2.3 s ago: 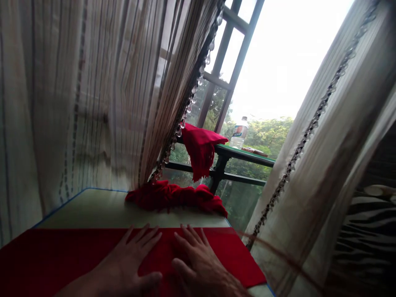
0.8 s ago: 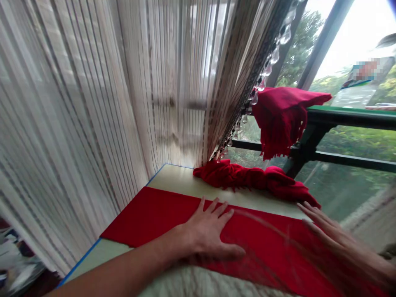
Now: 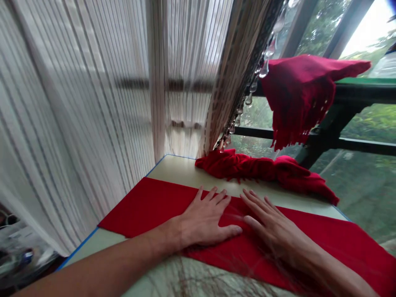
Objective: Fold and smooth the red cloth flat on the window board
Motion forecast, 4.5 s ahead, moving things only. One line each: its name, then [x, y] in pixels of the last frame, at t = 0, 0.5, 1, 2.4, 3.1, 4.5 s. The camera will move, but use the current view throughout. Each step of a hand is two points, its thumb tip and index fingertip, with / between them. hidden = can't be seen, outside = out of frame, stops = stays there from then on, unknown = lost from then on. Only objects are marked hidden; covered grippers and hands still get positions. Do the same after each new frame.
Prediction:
left hand: [245, 232]/[232, 197] [245, 227]/[231, 196] [243, 228]/[232, 195] [237, 224]/[227, 194] [239, 228]/[227, 194] [238, 222]/[227, 194]
right hand: [244, 220]/[239, 195] [246, 217]/[238, 196] [240, 223]/[237, 195] [245, 218]/[242, 196] [241, 233]/[235, 202] [244, 228]/[238, 199]

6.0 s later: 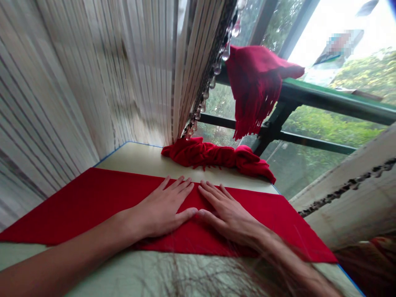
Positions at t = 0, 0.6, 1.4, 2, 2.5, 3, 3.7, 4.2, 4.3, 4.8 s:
left hand: [198, 210]/[196, 185] [202, 225]/[198, 187] [203, 226]/[197, 187] [202, 226]/[197, 186] [197, 217]/[193, 183] [195, 214]/[191, 183] stops
right hand: [197, 215]/[197, 187] [198, 251]/[195, 187] [198, 248]/[195, 191] [197, 237]/[196, 191] [197, 237]/[198, 188] [196, 235]/[197, 189] [198, 233]/[196, 190] [198, 231]/[194, 192] [198, 233]/[194, 191] [199, 241]/[196, 189]

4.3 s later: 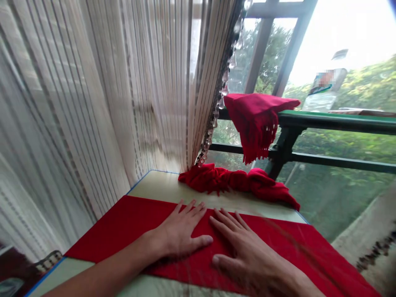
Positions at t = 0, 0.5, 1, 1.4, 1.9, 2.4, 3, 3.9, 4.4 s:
right hand: [217, 264]/[210, 217] [218, 272]/[212, 216] [219, 264]/[215, 213] [218, 262]/[215, 213] [216, 262]/[215, 214] [214, 262]/[215, 214] [215, 253]/[214, 210] stops

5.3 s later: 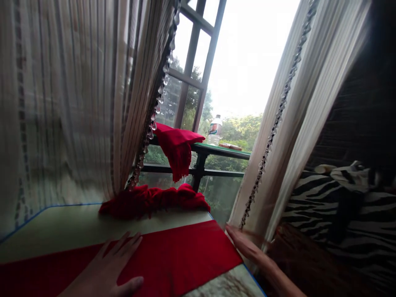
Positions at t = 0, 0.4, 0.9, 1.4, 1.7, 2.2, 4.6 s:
left hand: [139, 278]/[142, 241] [137, 277]/[141, 240] [102, 294]/[108, 254] [138, 283]/[139, 246] [144, 280]/[142, 245] [154, 277]/[150, 244] [139, 281]/[138, 244]

